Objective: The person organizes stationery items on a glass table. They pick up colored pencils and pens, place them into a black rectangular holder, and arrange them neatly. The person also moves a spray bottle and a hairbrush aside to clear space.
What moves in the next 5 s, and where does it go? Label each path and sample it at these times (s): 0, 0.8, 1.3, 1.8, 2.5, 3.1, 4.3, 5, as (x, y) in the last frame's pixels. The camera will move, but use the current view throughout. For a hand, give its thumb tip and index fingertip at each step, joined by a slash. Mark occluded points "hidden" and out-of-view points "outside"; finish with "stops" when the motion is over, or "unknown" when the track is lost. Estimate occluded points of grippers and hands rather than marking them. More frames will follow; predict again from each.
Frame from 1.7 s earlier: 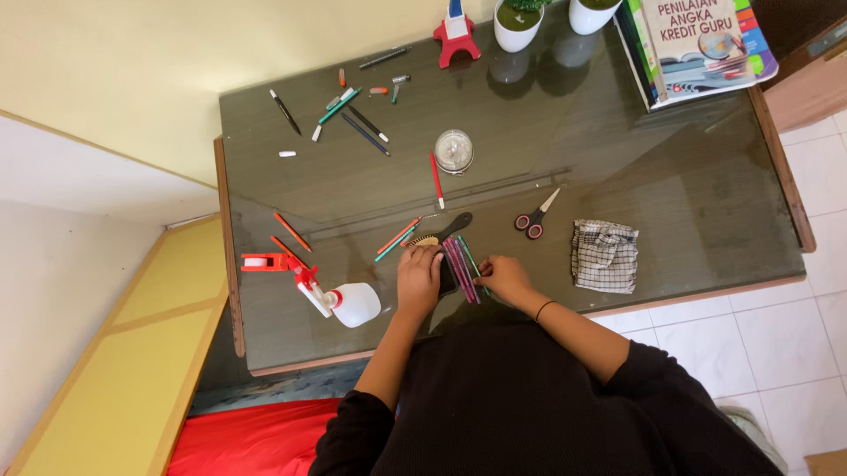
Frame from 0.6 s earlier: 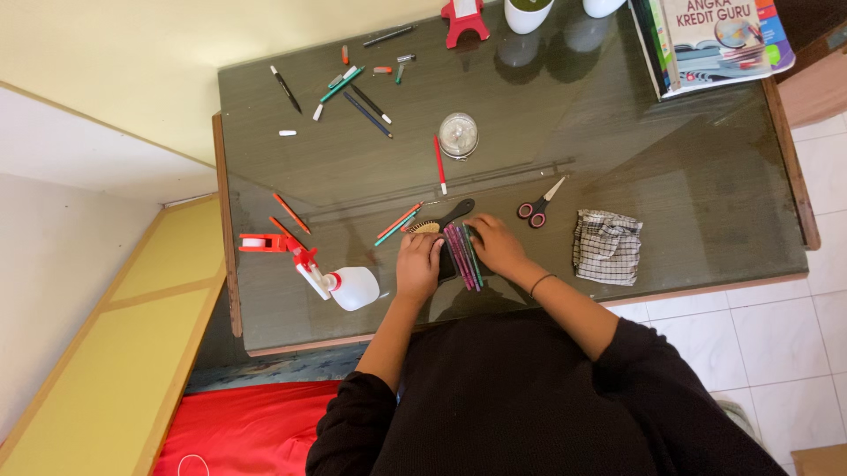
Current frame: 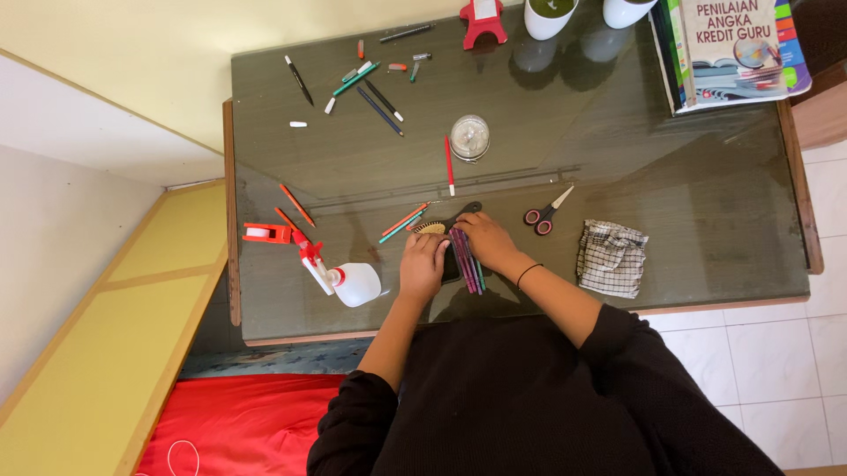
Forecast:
green marker pen: (400, 229) (400, 229) (400, 229) (400, 229) (400, 229) (393, 226) (371, 209) (276, 151)
left hand: (446, 243)/(445, 239) (445, 241)/(445, 238) (446, 242)/(445, 240) (445, 242)/(444, 238) (403, 236)/(396, 225) (400, 249)/(397, 232) (397, 209)/(391, 204) (325, 180)/(315, 167)
right hand: (468, 238)/(456, 226) outside unknown

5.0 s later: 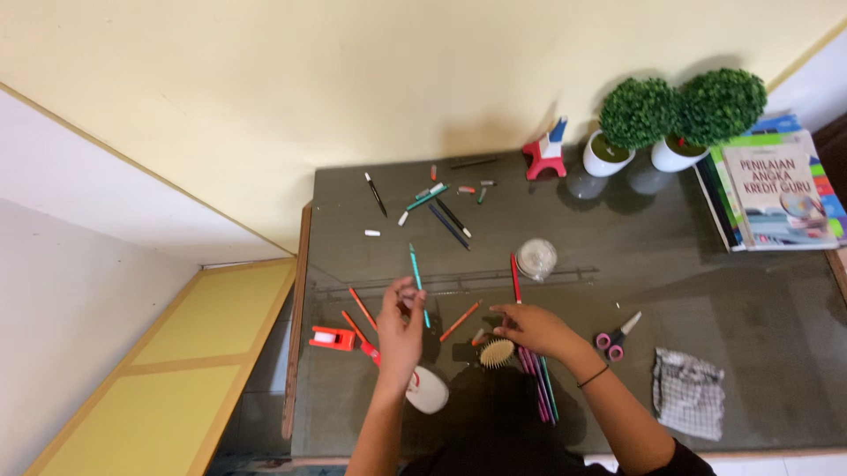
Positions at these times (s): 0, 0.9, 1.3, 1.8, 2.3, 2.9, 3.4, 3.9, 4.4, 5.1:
green marker pen: (420, 286) (394, 278) (395, 291) (386, 306) (378, 316) (375, 313) (424, 371) (456, 408) (509, 417) (478, 412)
small green pen cap: (422, 193) (422, 193) (424, 209) (427, 230) (427, 232) (435, 276) (451, 323) (498, 352) (536, 360) (483, 352)
white spray bottle with red trigger: (416, 385) (395, 387) stops
left hand: (421, 296)/(411, 282) (398, 301)/(397, 295) (405, 311)/(403, 303) (399, 318)/(395, 305) (394, 329)/(394, 318) (391, 317)/(396, 307) (431, 367)/(433, 354) (454, 394)/(458, 378) (497, 398)/(504, 389) (472, 398)/(478, 384)
right hand: (496, 332)/(491, 308) (428, 220)/(425, 212) (431, 207)/(421, 195) (441, 230)/(437, 227) (442, 245)/(432, 236) (440, 285)/(441, 276) (464, 320)/(455, 306) (498, 347)/(493, 336) (535, 359)/(534, 341) (469, 382)/(481, 342)

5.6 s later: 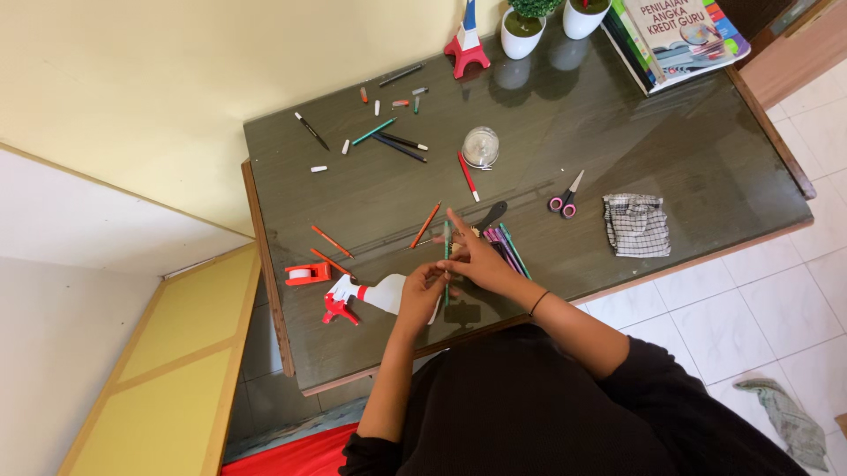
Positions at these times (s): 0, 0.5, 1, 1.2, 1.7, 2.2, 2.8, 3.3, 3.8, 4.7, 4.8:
green marker pen: (446, 263) (448, 274) (454, 270) (456, 267) (483, 256) (534, 244) (528, 247) stops
small green pen cap: (447, 227) (448, 241) (456, 239) (464, 235) (491, 232) (528, 221) (519, 223) stops
left hand: (449, 275)/(451, 266) (448, 284)/(451, 278) (454, 279)/(457, 275) (455, 273)/(459, 268) (475, 282)/(471, 264) (482, 300)/(481, 279) (489, 291)/(477, 276) (492, 289)/(481, 275) (495, 289)/(481, 274) (488, 294)/(478, 276) (488, 294)/(478, 276)
right hand: (442, 266)/(450, 209) (442, 273)/(444, 228) (449, 266)/(452, 226) (454, 261)/(466, 221) (483, 260)/(479, 255) (529, 248)/(536, 242) (526, 248)/(532, 241) (528, 248)/(527, 240) (528, 244)/(527, 241) (531, 289)/(527, 246) (532, 290)/(526, 247)

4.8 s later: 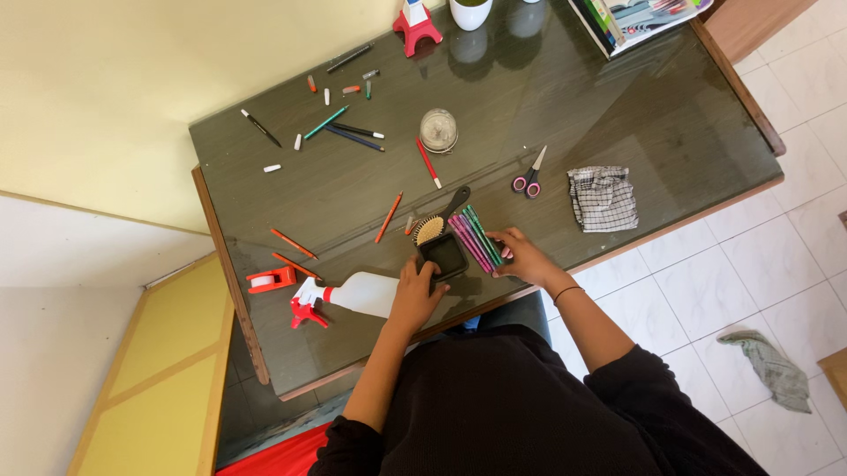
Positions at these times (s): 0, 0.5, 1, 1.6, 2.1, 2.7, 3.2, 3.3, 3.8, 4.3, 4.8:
green marker pen: (326, 123) (326, 123) (326, 123) (326, 123) (326, 123) (332, 137) (348, 186) (347, 197) (378, 251) (391, 253) (394, 262)
small green pen cap: (368, 90) (368, 90) (368, 90) (368, 90) (368, 90) (373, 104) (381, 127) (381, 140) (394, 203) (391, 205) (406, 214)
black pen with white end: (359, 130) (359, 130) (359, 130) (359, 130) (359, 130) (376, 158) (388, 185) stops
dark blue pen: (355, 139) (355, 139) (355, 139) (355, 139) (355, 139) (374, 167) (393, 191) stops
left hand: (448, 288)/(436, 271) (445, 293)/(433, 275) (444, 286)/(434, 272) (429, 279)/(408, 241) (356, 206)/(342, 192) (330, 154)/(323, 141) (339, 197)/(336, 193) (343, 212)/(341, 206) (378, 264)/(386, 258) (389, 270)/(400, 262) (390, 273)/(403, 265)
right hand: (493, 278)/(484, 234) (492, 269)/(486, 231) (492, 264)/(489, 234) (496, 236)/(496, 232) (434, 161)/(433, 149) (380, 107)/(371, 103) (381, 130)/(384, 128) (384, 144)/(385, 139) (397, 211)/(392, 202) (394, 211)/(386, 203) (402, 214)/(411, 212)

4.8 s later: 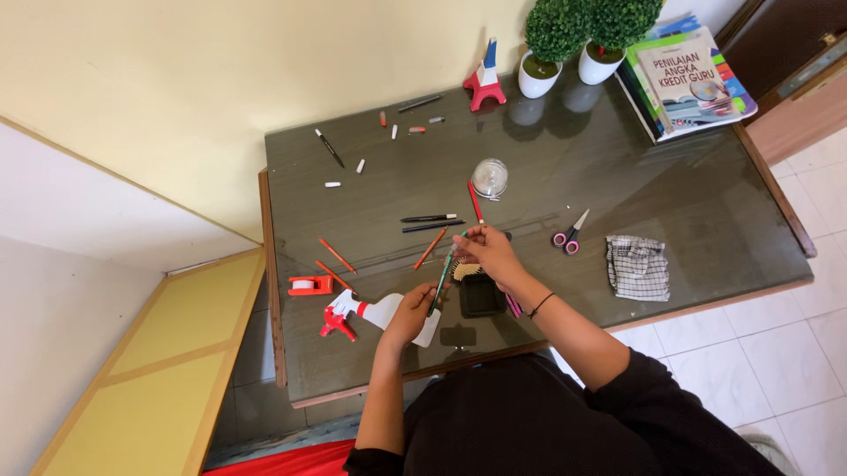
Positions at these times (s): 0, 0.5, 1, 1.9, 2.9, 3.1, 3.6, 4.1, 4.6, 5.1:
green marker pen: (441, 282) (446, 276) (452, 279) (473, 288) (488, 279) (488, 282) (488, 295) (478, 310) (456, 288) (452, 282)
small green pen cap: (461, 238) (462, 240) (472, 248) (494, 268) (508, 259) (502, 260) (489, 262) (461, 281) (442, 267) (435, 258)
left hand: (434, 291)/(447, 286) (434, 289)/(448, 283) (439, 289)/(449, 282) (474, 297)/(471, 283) (462, 305)/(466, 290) (470, 316)/(469, 297) (492, 344)/(467, 272) (505, 352)/(452, 268) (489, 337)/(436, 262) (477, 321)/(426, 252)
right hand: (458, 238)/(465, 237) (462, 237)/(469, 237) (471, 247)/(477, 247) (491, 267)/(481, 256) (511, 248)/(515, 245) (504, 249)/(506, 243) (487, 261)/(484, 252) (465, 309)/(455, 272) (459, 309)/(457, 260) (455, 298)/(441, 287)

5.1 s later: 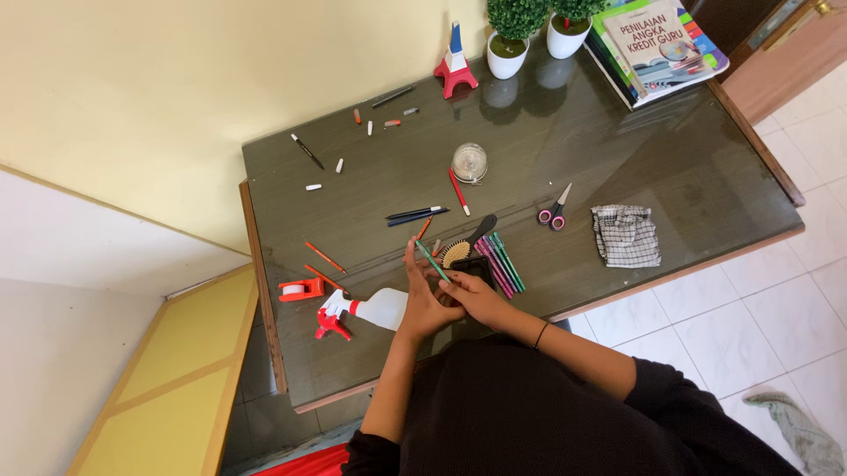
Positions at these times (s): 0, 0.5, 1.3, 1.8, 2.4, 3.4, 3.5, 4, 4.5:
green marker pen: (438, 268) (422, 279) (525, 255) (521, 258) stops
small green pen cap: (420, 246) (404, 257) (514, 235) (508, 236) stops
left hand: (466, 305)/(410, 241) (453, 315)/(391, 253) (439, 326)/(401, 277) (440, 324)/(404, 280) (441, 320)/(403, 279) stops
right hand: (443, 285)/(430, 276) (442, 302)/(434, 290) (537, 278)/(540, 272) (532, 278)/(533, 272) (529, 281)/(529, 273) (529, 301)/(528, 292) (529, 302)/(526, 292) (528, 306)/(527, 296) (527, 311)/(521, 294)

